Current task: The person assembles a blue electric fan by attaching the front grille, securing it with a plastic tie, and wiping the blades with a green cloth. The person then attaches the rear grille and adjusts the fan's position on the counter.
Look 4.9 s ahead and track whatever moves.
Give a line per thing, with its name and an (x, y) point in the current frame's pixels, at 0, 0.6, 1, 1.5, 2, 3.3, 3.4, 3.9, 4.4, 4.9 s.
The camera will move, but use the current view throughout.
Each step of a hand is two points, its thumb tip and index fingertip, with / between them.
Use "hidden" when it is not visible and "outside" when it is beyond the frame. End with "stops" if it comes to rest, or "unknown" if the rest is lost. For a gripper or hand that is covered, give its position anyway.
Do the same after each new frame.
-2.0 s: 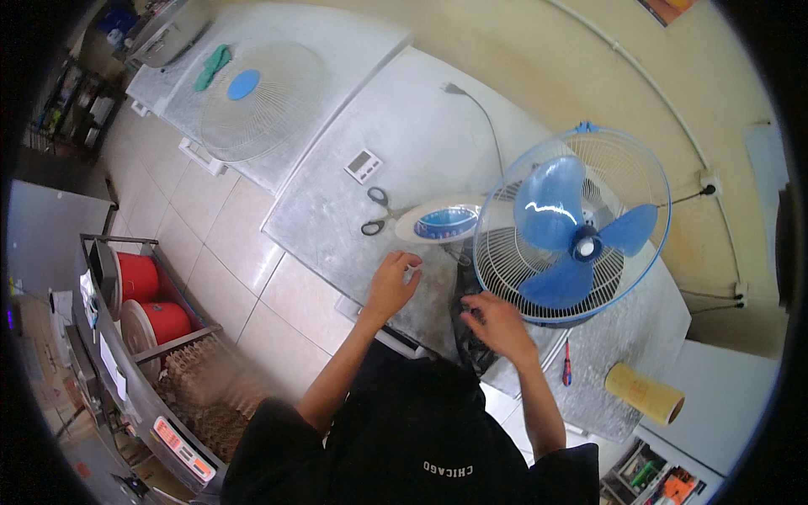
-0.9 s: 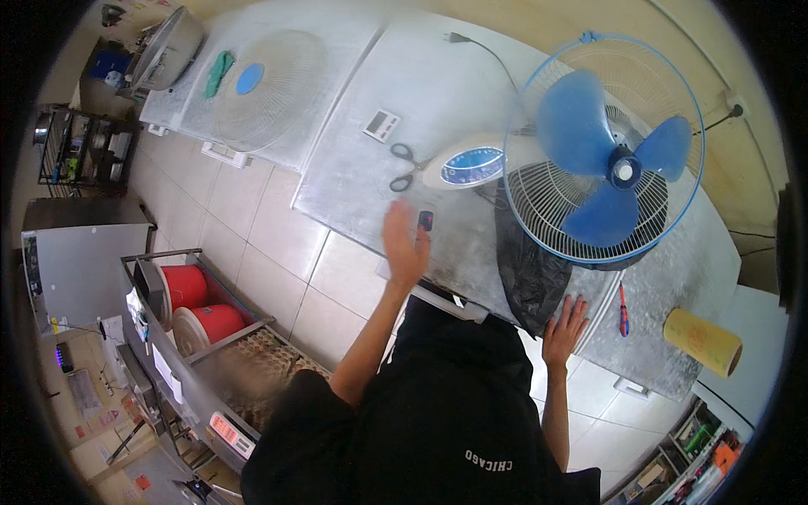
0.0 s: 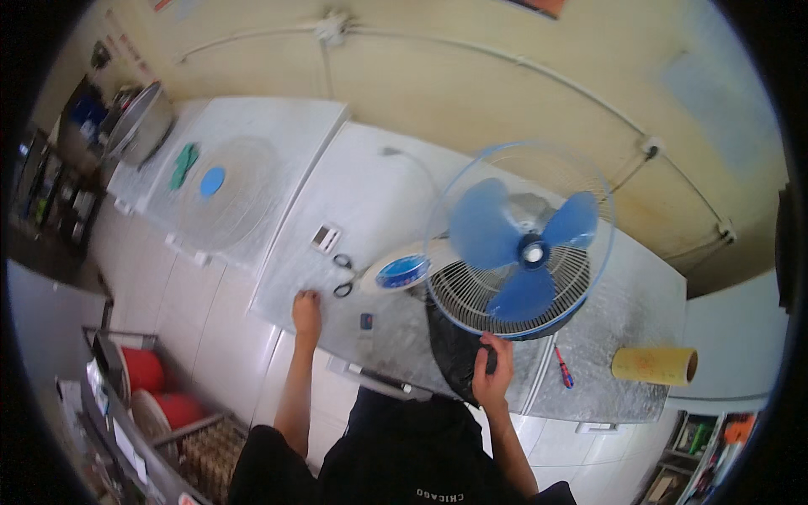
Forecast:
left hand: (316, 297)/(316, 296) (336, 311)/(320, 289) (482, 238)/(466, 190) (488, 162)/(485, 155) (489, 161)/(485, 154) unknown
right hand: (486, 351)/(488, 336) (447, 335)/(443, 319) (511, 227)/(506, 217) (533, 138)/(531, 135) stops

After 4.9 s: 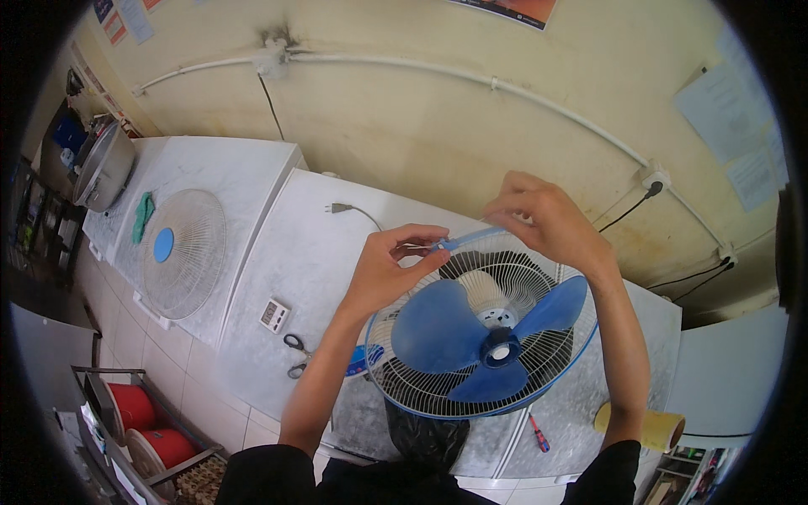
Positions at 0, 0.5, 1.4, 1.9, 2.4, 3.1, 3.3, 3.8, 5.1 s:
blue electric fan: (490, 333) (488, 335) (478, 340) (478, 340) (478, 340) (478, 340) (478, 340) (478, 340) (471, 343)
thin white plastic tie: (423, 246) (424, 246) (439, 243) (434, 248) (442, 242) (448, 235) (447, 236) (453, 230) (455, 237)
left hand: (445, 258)/(445, 234) (444, 256)/(444, 234) (420, 237)/(419, 230) (428, 255)/(430, 238) (423, 243)/(424, 238) (438, 236)/(440, 226) (440, 237)/(442, 228) (448, 236)/(446, 230) (446, 249)/(450, 244)
right hand: (498, 223)/(493, 216) (483, 233)/(478, 227) (459, 223)/(452, 202) (454, 225)/(453, 202) (455, 234)/(450, 209) (461, 221)/(473, 183) (458, 223)/(467, 186) (457, 220)/(464, 194) (463, 240)/(458, 236)

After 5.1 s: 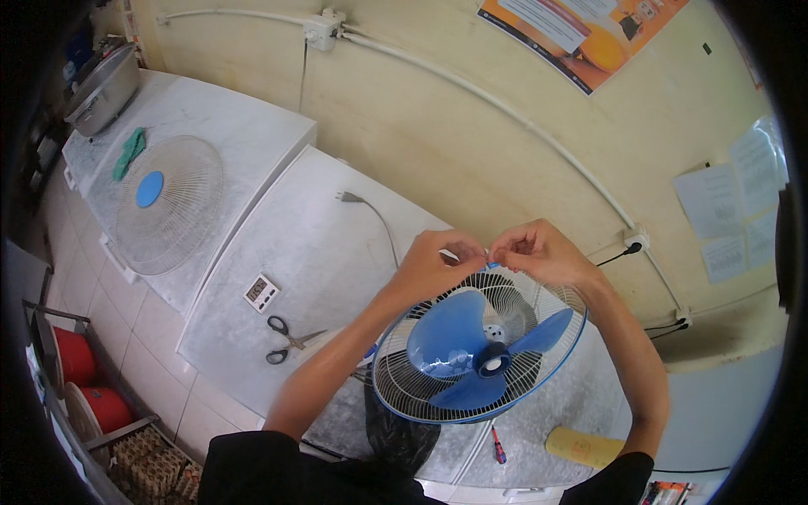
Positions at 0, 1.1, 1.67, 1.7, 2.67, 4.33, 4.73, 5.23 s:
blue electric fan: (484, 350) (468, 363) (435, 378) (435, 378) (435, 378) (476, 347) (478, 346) (478, 341)
green cloth: (129, 153) (129, 153) (129, 153) (129, 153) (113, 159) (445, 254) (453, 261) (459, 262)
left hand: (477, 263)/(478, 258) (487, 261)/(489, 255) (212, 358)/(189, 338) (200, 367)/(178, 351) (101, 154)/(111, 151) (464, 262)/(467, 252) (461, 273)/(469, 261) (468, 274)/(472, 262)
right hand: (496, 258)/(491, 254) (501, 273)/(500, 275) (376, 468)/(369, 431) (360, 466)/(356, 429) (146, 336)/(159, 311) (496, 270)/(500, 266) (485, 266)/(495, 254) (485, 260)/(481, 260)

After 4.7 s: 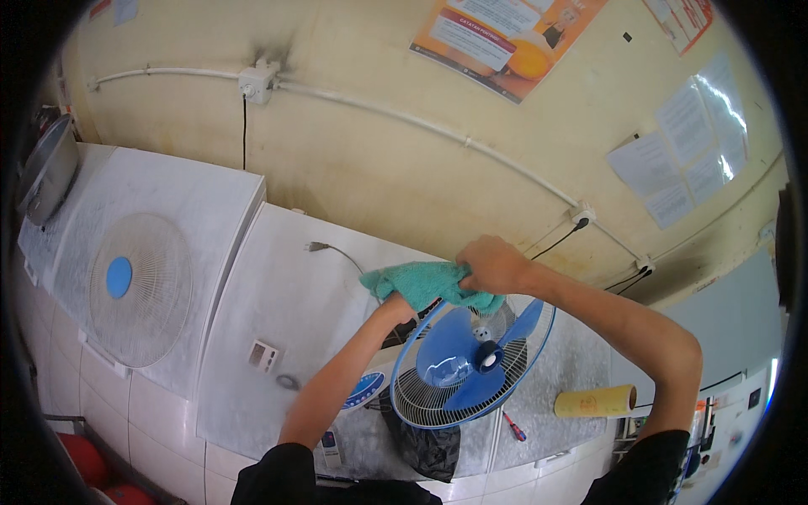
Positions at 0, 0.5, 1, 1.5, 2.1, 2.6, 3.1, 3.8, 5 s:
green cloth: (429, 283) (436, 280) (557, 303) (511, 320) (448, 334) (448, 331) (451, 333) (569, 351) (475, 336)
left hand: (442, 292)/(444, 280) (448, 292)/(448, 281) (462, 288)/(466, 280) (463, 285)/(466, 277) (458, 291)/(460, 280) (460, 293)/(464, 277) (455, 289)/(463, 279) (551, 381)/(562, 358) (444, 288)/(461, 285)
right hand: (464, 283)/(469, 270) (464, 279)/(459, 279) (621, 320)/(609, 304) (516, 284)/(515, 266) (475, 294)/(483, 287) (480, 301)/(468, 289) (474, 304)/(457, 291) (581, 389)/(578, 348) (433, 334)/(442, 310)

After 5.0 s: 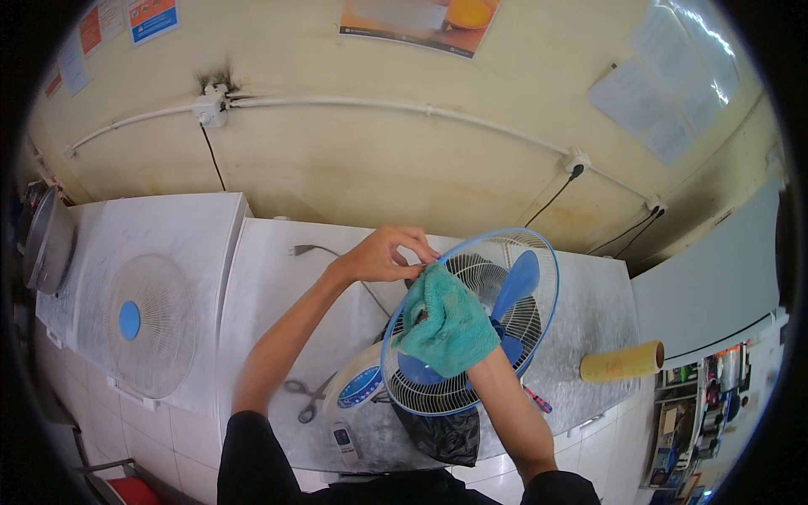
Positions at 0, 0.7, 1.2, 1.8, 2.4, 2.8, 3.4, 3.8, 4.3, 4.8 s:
blue electric fan: (477, 326) (475, 324) (477, 325) (473, 327) (473, 327) (477, 336) (442, 347) (479, 337) (493, 334) (472, 320)
green cloth: (443, 322) (444, 317) (442, 314) (538, 342) (534, 358) (470, 273) (473, 272) (580, 342) (579, 349) (563, 345)
left hand: (417, 270)/(434, 264) (419, 272)/(433, 263) (422, 270)/(432, 260) (411, 269)/(406, 233) (499, 412)/(504, 385) (433, 261)/(434, 244) (426, 262)/(417, 233) (403, 309)/(402, 294) (401, 306)/(397, 286) (372, 361)/(367, 344)
right hand: (413, 321)/(417, 295) (415, 317)/(420, 282) (409, 313)/(421, 292) (532, 330)/(545, 298) (499, 349)/(520, 315) (451, 285)/(448, 261) (471, 276)/(464, 249) (629, 331)/(631, 314) (594, 341)/(597, 334) (499, 350)/(492, 340)

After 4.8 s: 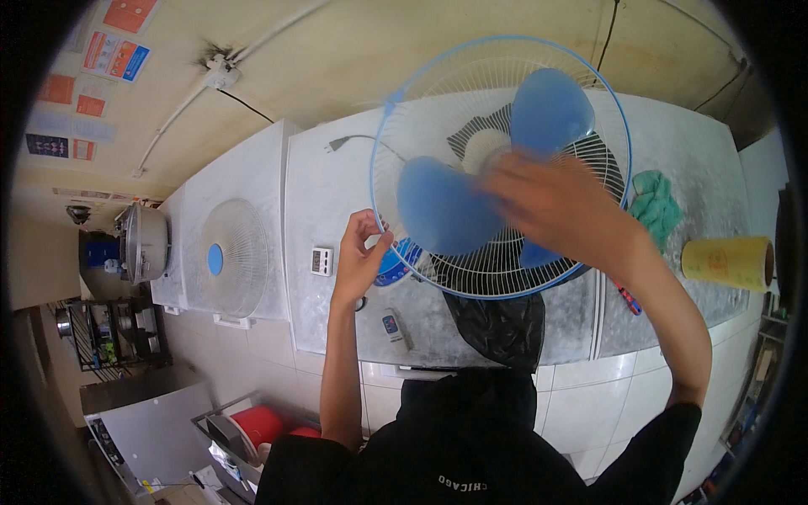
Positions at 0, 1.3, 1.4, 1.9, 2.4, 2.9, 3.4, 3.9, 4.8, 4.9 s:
blue electric fan: (502, 174) (512, 181) (511, 179) (519, 182) (514, 188) (509, 190) (513, 187) (512, 183) (477, 206) (475, 205)
green cloth: (654, 208) (654, 208) (654, 208) (654, 208) (654, 208) (654, 208) (654, 208) (646, 222) (378, 134) (375, 134)
left hand: (390, 236)/(381, 217) (440, 283)/(420, 267) (441, 281)/(421, 265) (439, 272)/(404, 244) (414, 274)/(405, 257) (376, 232)/(350, 206) (459, 69)/(466, 55) (382, 122)/(362, 88) (409, 119)/(414, 107) (409, 119)/(415, 107)
right hand: (511, 207)/(494, 191) (545, 282)/(565, 274) (545, 283)/(565, 277) (532, 278)/(554, 268) (436, 278)/(432, 267) (600, 211)/(611, 202) (616, 129)/(619, 119) (647, 212)/(664, 210) (411, 114)/(401, 84) (407, 112)/(396, 88)

